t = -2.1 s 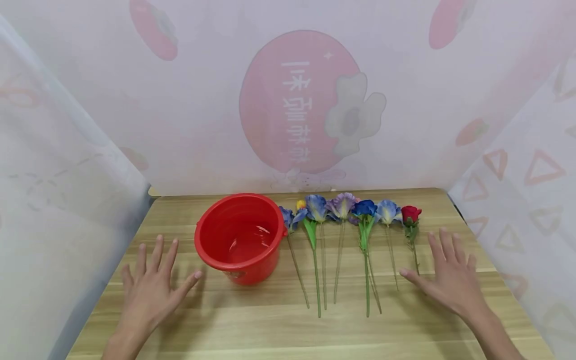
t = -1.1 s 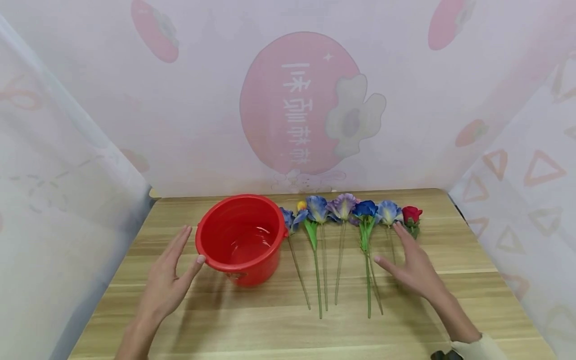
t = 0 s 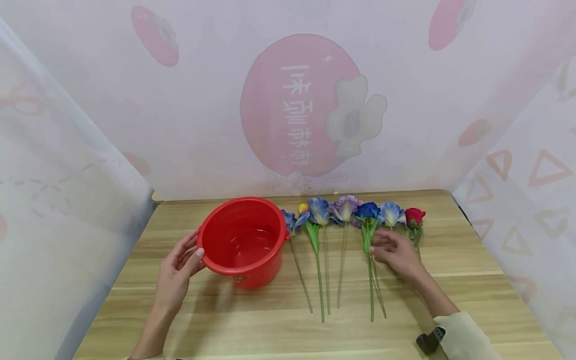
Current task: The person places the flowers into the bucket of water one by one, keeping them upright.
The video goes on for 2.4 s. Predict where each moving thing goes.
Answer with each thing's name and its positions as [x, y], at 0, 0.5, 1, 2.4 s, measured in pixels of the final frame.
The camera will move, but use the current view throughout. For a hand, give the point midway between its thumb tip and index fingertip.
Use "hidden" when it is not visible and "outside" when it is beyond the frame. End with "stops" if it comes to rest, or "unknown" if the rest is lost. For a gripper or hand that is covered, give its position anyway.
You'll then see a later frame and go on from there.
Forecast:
blue rose: [372, 255] [372, 255] [378, 247] [329, 214]
right hand: [359, 239] [357, 243] [364, 231] [319, 202]

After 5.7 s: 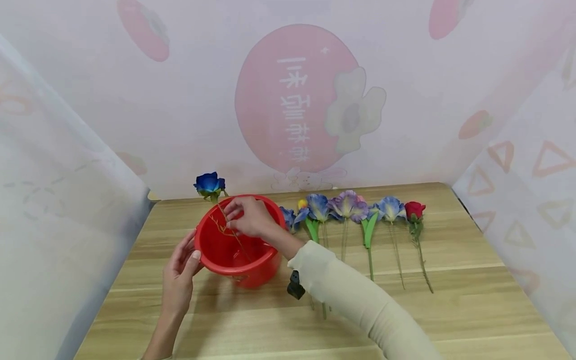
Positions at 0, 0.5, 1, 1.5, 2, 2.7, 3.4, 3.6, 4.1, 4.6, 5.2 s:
pink tulip: [369, 252] [369, 252] [369, 252] [369, 252] [369, 252] [369, 252] [369, 252] [369, 252] [367, 252] [376, 243] [363, 226]
right hand: [217, 220] [217, 213] [255, 189] [297, 193] [343, 199] [367, 219] [360, 231] [358, 230] [358, 229] [368, 219] [358, 200]

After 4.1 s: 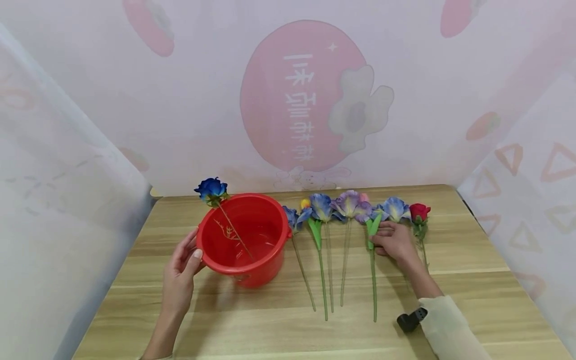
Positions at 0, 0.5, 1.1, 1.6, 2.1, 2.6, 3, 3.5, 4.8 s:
pink tulip: [372, 253] [382, 244] [370, 226] [348, 203] [320, 187] [300, 174] [283, 170] [267, 190] [241, 211]
right hand: [361, 230] [372, 220] [363, 201] [344, 178] [315, 162] [296, 152] [279, 150] [259, 171] [231, 198]

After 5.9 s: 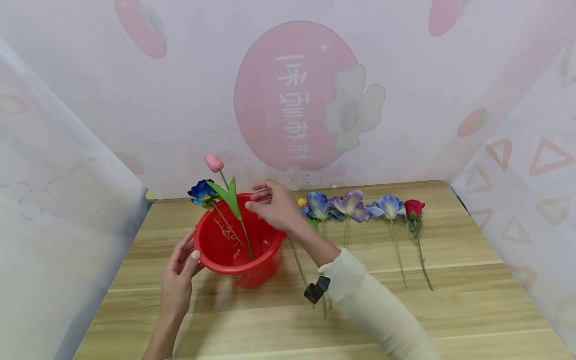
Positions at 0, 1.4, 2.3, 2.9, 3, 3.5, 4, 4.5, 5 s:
yellow-orange tulip: [314, 226] [314, 226] [314, 226] [313, 248] [314, 248] [317, 241] [315, 229] [308, 213] [293, 192]
right hand: [240, 197] [308, 199] [303, 223] [303, 225] [304, 225] [311, 215] [311, 200] [307, 185] [294, 165]

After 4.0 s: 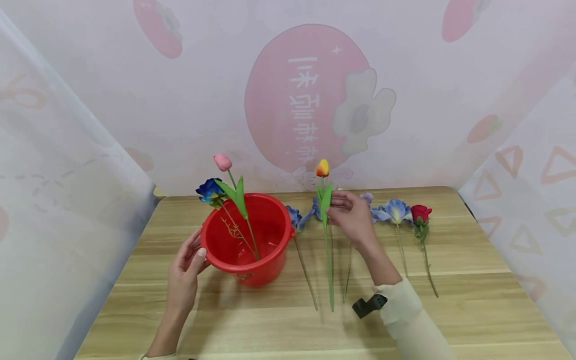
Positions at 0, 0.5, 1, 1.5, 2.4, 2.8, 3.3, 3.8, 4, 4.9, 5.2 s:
yellow-orange tulip: [326, 231] [319, 216] [305, 195] [288, 171] [270, 186] [266, 194] [263, 201] [258, 209] stops
right hand: [317, 201] [314, 186] [302, 166] [287, 144] [265, 161] [258, 172] [254, 181] [249, 188] [248, 188] [294, 184] [329, 189]

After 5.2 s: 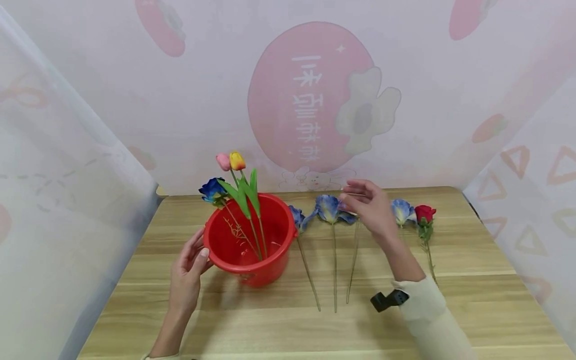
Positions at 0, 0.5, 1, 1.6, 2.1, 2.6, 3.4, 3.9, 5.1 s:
red rose: [428, 248] [428, 248] [428, 248] [428, 248] [428, 248] [429, 250] [436, 234] [419, 219] [353, 199]
right hand: [332, 189] [379, 195] [410, 210] [422, 229] [418, 237] [415, 239] [420, 224] [406, 208] [342, 188]

